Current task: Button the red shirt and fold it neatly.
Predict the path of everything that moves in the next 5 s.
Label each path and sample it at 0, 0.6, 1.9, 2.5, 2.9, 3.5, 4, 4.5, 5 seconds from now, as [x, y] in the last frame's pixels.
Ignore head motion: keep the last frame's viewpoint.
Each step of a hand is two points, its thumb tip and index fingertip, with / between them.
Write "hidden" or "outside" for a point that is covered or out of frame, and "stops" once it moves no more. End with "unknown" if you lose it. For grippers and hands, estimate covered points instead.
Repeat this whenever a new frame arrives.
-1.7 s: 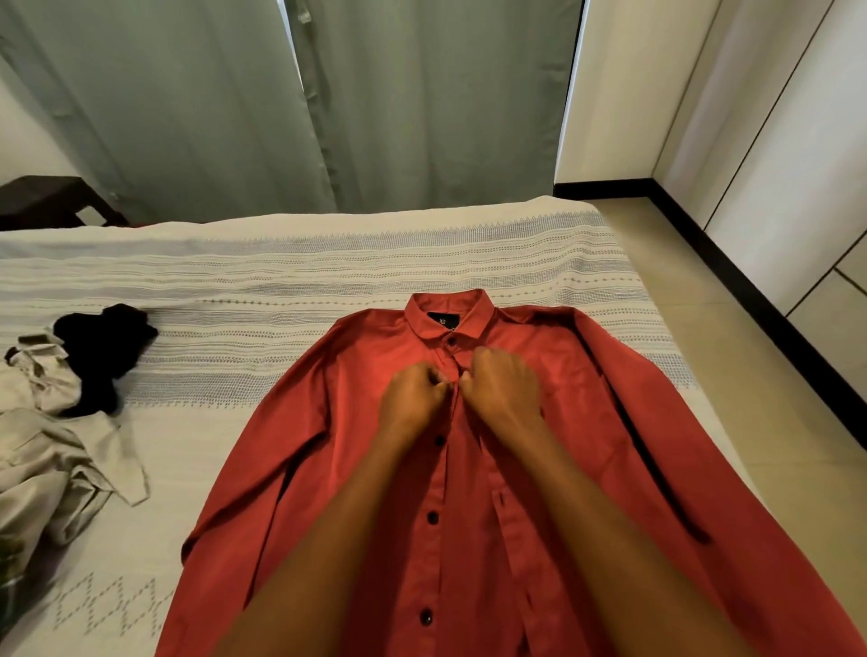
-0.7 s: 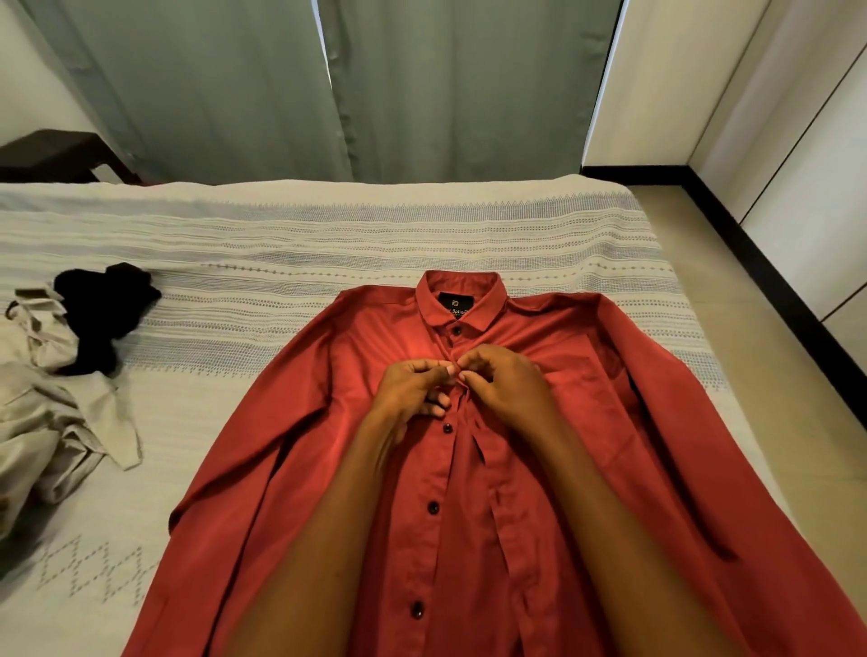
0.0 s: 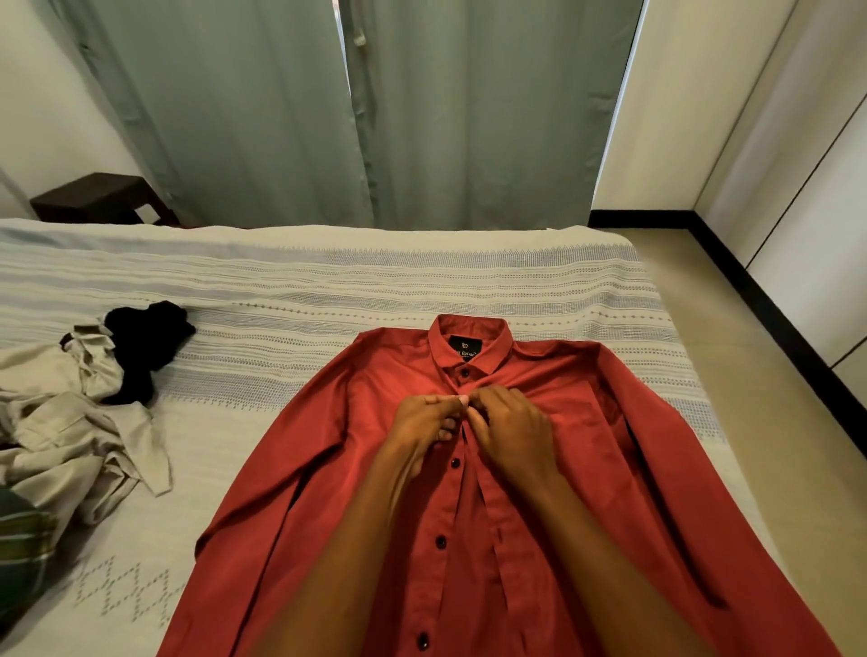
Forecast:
red long-sleeved button-up shirt: [467, 531] [470, 531] [471, 548] stops
left hand: [466, 399]/[469, 407] [460, 399]/[463, 409] [452, 466]/[458, 479] [458, 460]/[467, 471] [460, 462]/[469, 477] [458, 457]/[463, 479] [460, 457]/[461, 473] [463, 456]/[453, 481] [454, 459]/[453, 475]
right hand: [469, 410]/[474, 408] [472, 401]/[468, 389] [497, 480]/[505, 471] [484, 457]/[491, 462] [475, 470]/[475, 458] [474, 463]/[473, 462] [472, 465]/[474, 452] [472, 472]/[468, 458] [481, 474]/[479, 444]

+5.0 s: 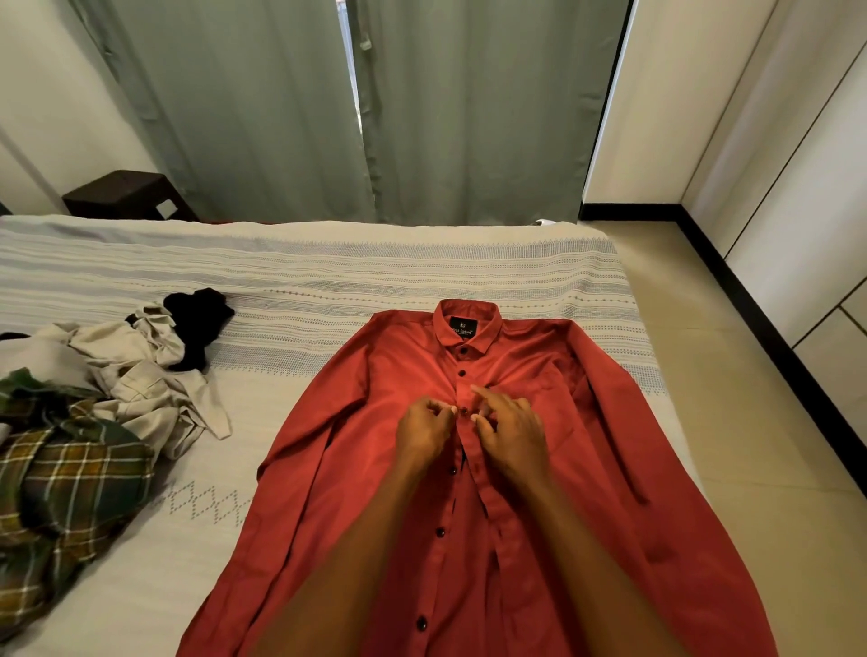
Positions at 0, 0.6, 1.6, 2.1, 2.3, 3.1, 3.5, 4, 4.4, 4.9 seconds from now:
red long-sleeved button-up shirt: [465, 473] [466, 481] [466, 478] [466, 477] [463, 477] [460, 475] [461, 473] [463, 489] [465, 495] [461, 499]
left hand: [453, 408]/[452, 419] [449, 476]/[446, 472] [451, 468]/[458, 469] [454, 466]/[460, 467] [451, 465]/[458, 465] [443, 463]/[438, 450] [453, 467]/[443, 460] [454, 543]/[450, 535] [456, 545]/[458, 547] [447, 535]/[456, 540]
right hand: [474, 418]/[472, 396] [483, 480]/[486, 464] [481, 460]/[489, 471] [472, 466]/[472, 462] [466, 465]/[467, 460] [463, 470]/[463, 460] [468, 471]/[461, 457] [467, 556]/[489, 536] [491, 539]/[502, 536] [463, 541]/[467, 531]

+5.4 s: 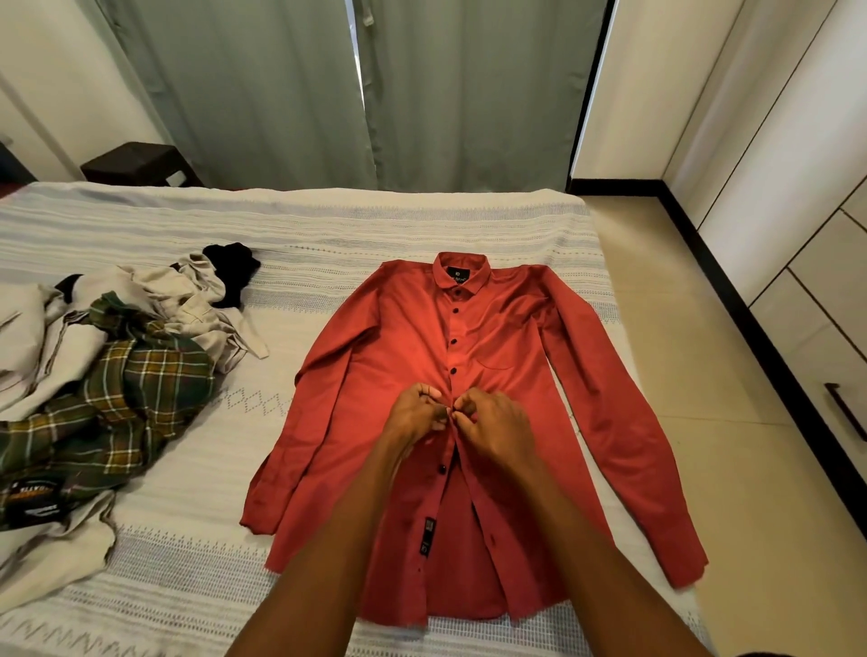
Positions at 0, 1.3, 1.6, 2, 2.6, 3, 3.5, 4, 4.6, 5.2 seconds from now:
red long-sleeved button-up shirt: [454, 383] [454, 394] [454, 396] [453, 396] [454, 396] [455, 397] [454, 409] [455, 410] [455, 419] [454, 418]
left hand: [442, 417]/[438, 402] [440, 474]/[430, 463] [445, 474]/[452, 475] [446, 473]/[453, 472] [448, 475]/[445, 463] [445, 470]/[439, 461] [446, 533]/[447, 530] [447, 543]/[439, 535] [449, 546]/[457, 549] [448, 538]/[457, 544]
right hand: [455, 415]/[459, 406] [478, 475]/[479, 473] [460, 473]/[459, 467] [460, 473]/[460, 470] [462, 478]/[462, 470] [461, 479]/[460, 471] [455, 553]/[475, 538] [483, 545]/[488, 550] [465, 552]/[472, 546] [463, 551]/[461, 545]

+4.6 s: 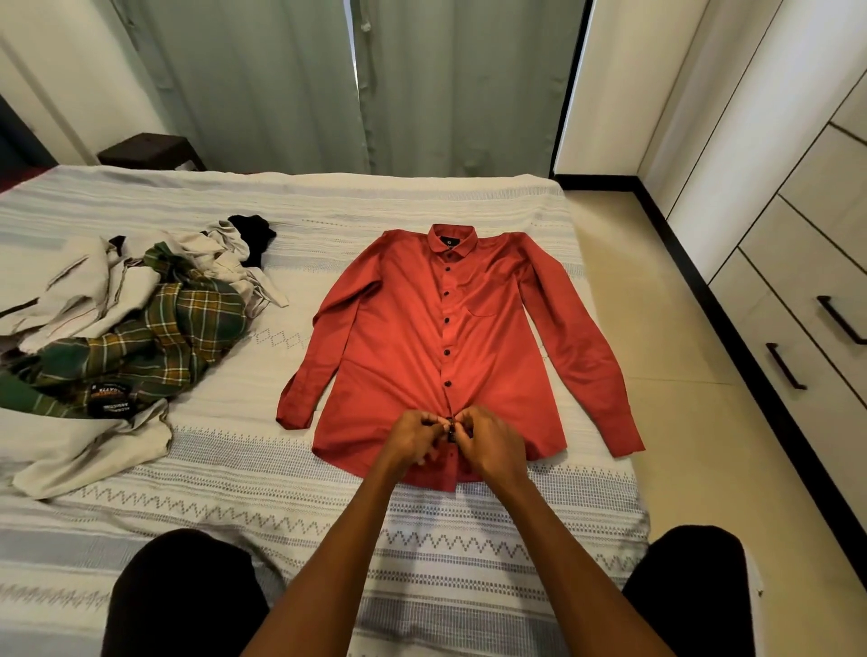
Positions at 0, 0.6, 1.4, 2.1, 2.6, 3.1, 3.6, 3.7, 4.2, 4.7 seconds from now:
red long-sleeved button-up shirt: [447, 332] [447, 331] [447, 330] [448, 329] [448, 330] [445, 324] [445, 318] [444, 310] [450, 276] [464, 225]
left hand: [443, 428]/[449, 431] [442, 421]/[448, 423] [446, 430]/[450, 429] [441, 424]/[435, 414] [414, 387]/[430, 387] [407, 243]/[411, 232] [395, 230]/[388, 232] [394, 223]/[384, 226] [361, 140]/[348, 141] outside
right hand: [455, 425]/[460, 423] [453, 426]/[452, 423] [454, 431]/[451, 425] [455, 425]/[451, 417] [479, 379]/[469, 377] [482, 235]/[482, 230] [496, 228]/[501, 229] [490, 219]/[499, 220] [550, 124]/[547, 129] outside

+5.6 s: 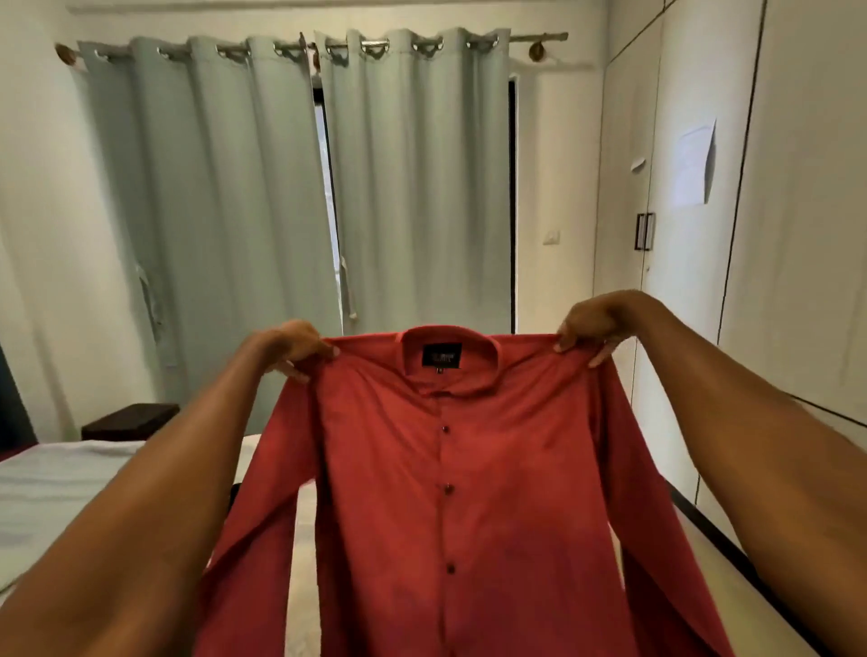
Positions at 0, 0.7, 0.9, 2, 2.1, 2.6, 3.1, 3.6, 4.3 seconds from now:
red long-sleeved button-up shirt: [454, 549] [440, 353] [444, 406] outside outside outside outside outside [398, 653]
left hand: [335, 355]/[320, 359] [337, 311]/[336, 313] [333, 417]/[326, 425] outside outside outside outside [315, 585]/[289, 584] [115, 580]/[144, 562]
right hand: [560, 351]/[562, 357] [527, 275]/[519, 276] [549, 381]/[536, 372] outside outside outside outside [331, 611]/[338, 623] [194, 564]/[196, 560]

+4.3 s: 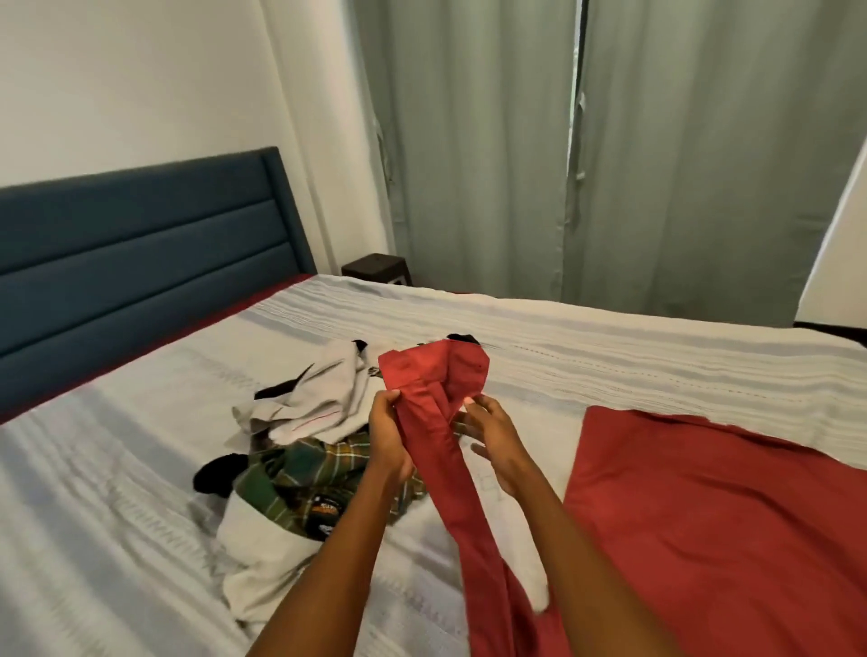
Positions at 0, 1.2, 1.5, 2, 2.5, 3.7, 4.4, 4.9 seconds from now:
red long-sleeved button-up shirt: [704, 582] outside outside outside outside [704, 586] [749, 648] [749, 648]
left hand: [401, 394]/[423, 386] [351, 527]/[364, 520] outside outside outside/[726, 629] [698, 434]/[691, 422] [640, 495]/[640, 487] outside
right hand: [465, 401]/[464, 398] [470, 535]/[444, 532] outside outside outside [732, 440]/[734, 437] [688, 488]/[675, 493] [534, 642]/[519, 623]

